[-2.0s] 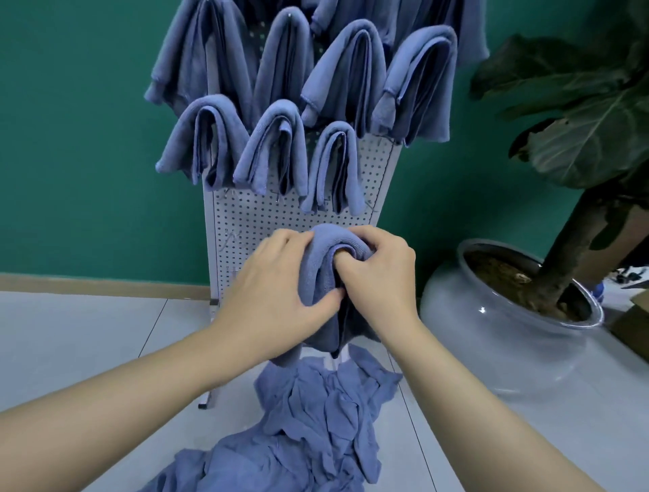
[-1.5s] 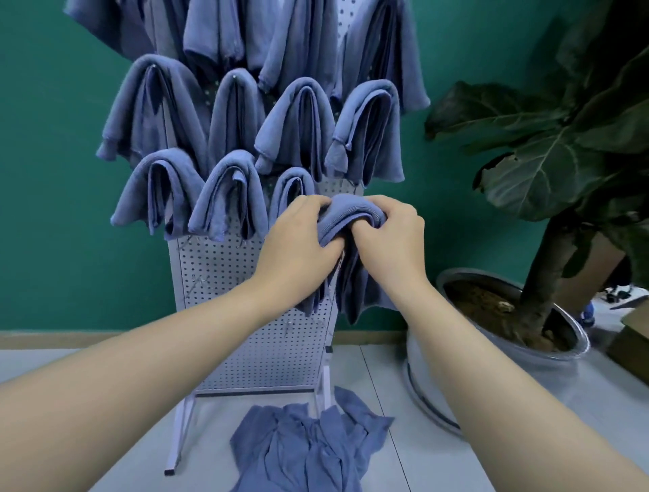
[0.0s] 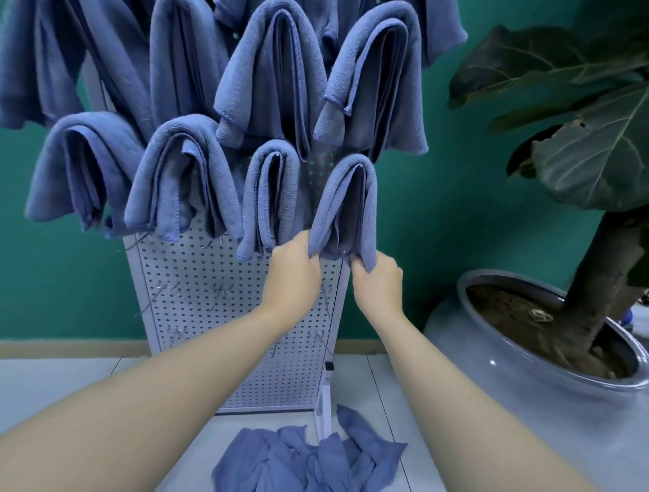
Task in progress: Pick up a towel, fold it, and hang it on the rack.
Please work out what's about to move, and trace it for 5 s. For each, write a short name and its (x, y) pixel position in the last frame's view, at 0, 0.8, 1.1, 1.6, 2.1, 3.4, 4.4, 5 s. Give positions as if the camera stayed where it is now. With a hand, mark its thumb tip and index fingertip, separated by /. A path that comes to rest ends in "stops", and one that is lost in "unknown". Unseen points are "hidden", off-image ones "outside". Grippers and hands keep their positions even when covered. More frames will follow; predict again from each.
blue towel: (347, 203) hidden hidden (335, 223) stops
blue towel with logo: (316, 325) outside outside (211, 432) outside outside outside outside
left hand: (306, 249)/(313, 261) outside outside (175, 372)/(176, 375) outside outside outside outside
right hand: (360, 259)/(367, 278) outside outside (276, 378)/(288, 405) (258, 450)/(270, 466) outside outside outside

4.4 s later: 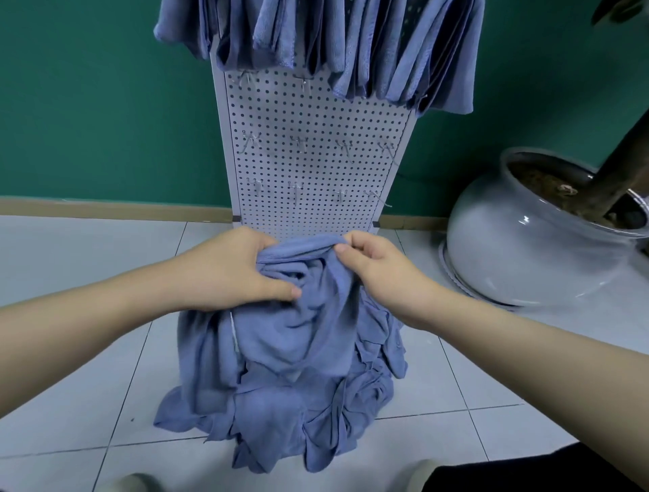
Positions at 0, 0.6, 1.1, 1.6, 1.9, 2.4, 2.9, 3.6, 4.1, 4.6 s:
blue towel with logo: (284, 309) (323, 309) (305, 309) (311, 287) (267, 304) (302, 296) (306, 289) (319, 256) (310, 244) (308, 234)
left hand: (303, 292)/(293, 279) (271, 341)/(258, 311) (289, 313)/(274, 306) (301, 314)/(288, 296) (308, 250)/(285, 262) (318, 248)/(334, 266) (270, 222)/(280, 233) (218, 184)/(236, 204) (222, 180)/(237, 194) (212, 170)/(232, 181)
right hand: (333, 245)/(339, 264) (344, 292)/(334, 292) (337, 315)/(331, 316) (325, 287)/(312, 266) (327, 277)/(352, 266) (306, 261)/(352, 293) (365, 221)/(355, 244) (420, 176)/(396, 199) (409, 202)/(399, 223) (415, 188)/(402, 196)

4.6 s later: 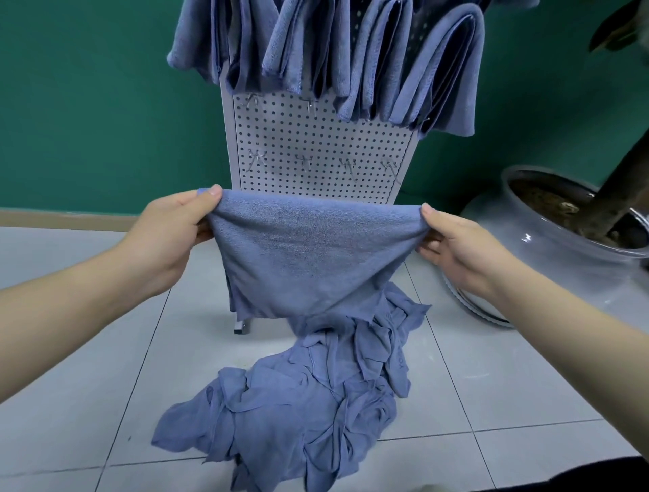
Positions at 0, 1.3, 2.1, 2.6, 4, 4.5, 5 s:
blue towel with logo: (312, 254) (312, 279) (298, 336) (306, 324) (329, 300) (356, 295) (356, 291)
left hand: (219, 190)/(238, 202) (217, 222)/(212, 229) (316, 267)/(311, 275) (308, 266)/(321, 270) (313, 284)/(297, 275) (314, 268)/(308, 269) (306, 264)/(278, 274)
right hand: (418, 209)/(405, 216) (409, 238)/(407, 243) (323, 271)/(323, 292) (327, 268)/(335, 301) (381, 214)/(389, 247) (411, 191)/(416, 226) (384, 215)/(394, 243)

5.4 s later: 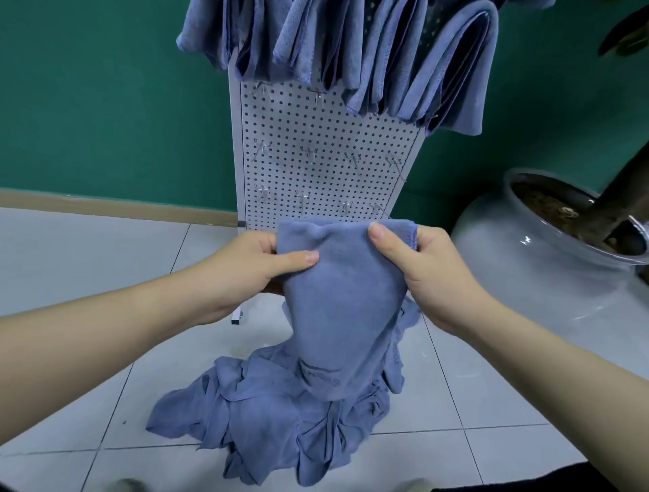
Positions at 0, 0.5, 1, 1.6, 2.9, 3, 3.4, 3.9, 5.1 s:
blue towel with logo: (345, 302) (327, 299) (307, 282) (346, 265) (357, 166) (372, 157) (358, 200) (309, 245) (297, 187)
left hand: (318, 256)/(323, 260) (320, 268)/(312, 249) (308, 242)/(283, 248) (333, 271)/(356, 264) (344, 267)/(343, 256) (340, 272)/(344, 262) (342, 257)/(332, 213) (308, 250)/(314, 222) (297, 200)/(279, 164)
right hand: (374, 225)/(358, 242) (362, 222)/(350, 255) (334, 238)/(321, 265) (358, 219)/(341, 251) (391, 75)/(360, 79) (411, 62)/(380, 63) (399, 109)/(370, 126) (360, 183)/(368, 167) (310, 159)/(298, 165)

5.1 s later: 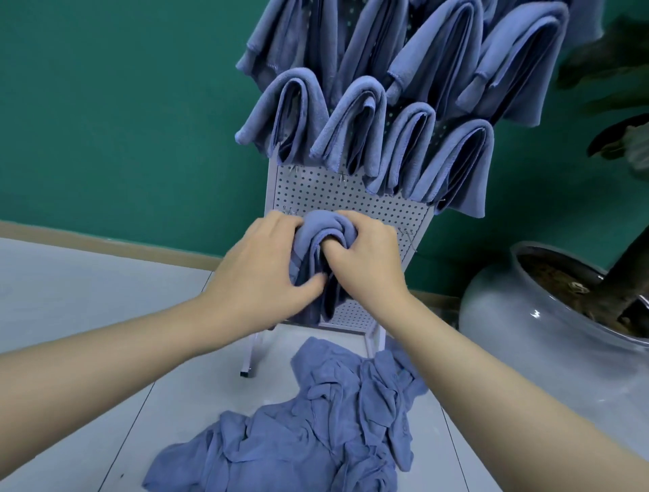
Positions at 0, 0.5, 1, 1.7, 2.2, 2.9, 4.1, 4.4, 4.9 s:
blue towel with logo: (319, 254) (291, 176) (289, 174) (282, 191) stops
blue towel with logo: hidden hidden hidden hidden (300, 424) (294, 386) (343, 347) (338, 357) (332, 347)
left hand: (323, 274)/(310, 242) (262, 168)/(277, 160) (270, 172)/(268, 179) (263, 245)/(265, 245) (288, 406)/(280, 393) (302, 349)/(298, 351) (311, 329)/(284, 335) (298, 317)/(308, 313) (294, 300)/(274, 298)
right hand: (336, 240)/(324, 243) (312, 178)/(301, 176) (302, 180)/(302, 176) (290, 268)/(295, 259) (331, 417)/(338, 397) (303, 386)/(311, 390) (373, 325)/(398, 335) (384, 379)/(380, 367) (364, 385)/(378, 378)

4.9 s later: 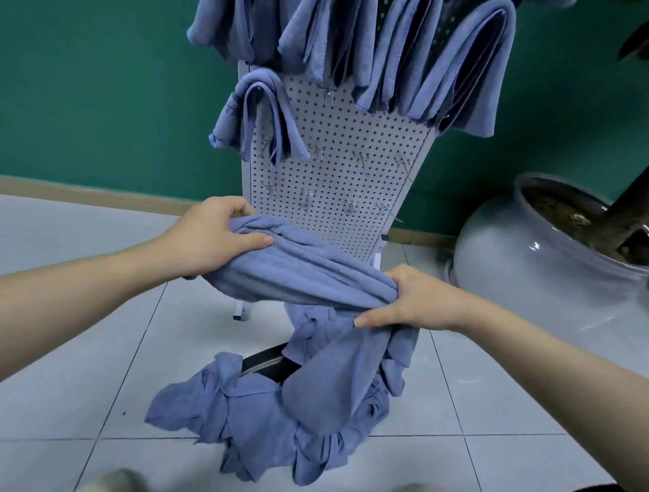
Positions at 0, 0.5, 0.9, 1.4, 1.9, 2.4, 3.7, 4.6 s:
blue towel with logo: (319, 284) (341, 307) (331, 305) (310, 283) (305, 295) (305, 285) (306, 310) (317, 273)
left hand: (275, 236)/(252, 234) (329, 274)/(301, 298) (325, 266)/(321, 276) (300, 211)/(299, 224) (299, 212)/(301, 226) (266, 207)/(279, 219) (330, 241)/(321, 253) (246, 186)/(247, 194)
right hand: (354, 321)/(370, 314) (345, 256)/(327, 260) (337, 253)/(319, 257) (322, 271)/(346, 261) (318, 268)/(322, 273) (390, 207)/(394, 240) (321, 259)/(303, 239) (427, 198)/(411, 221)

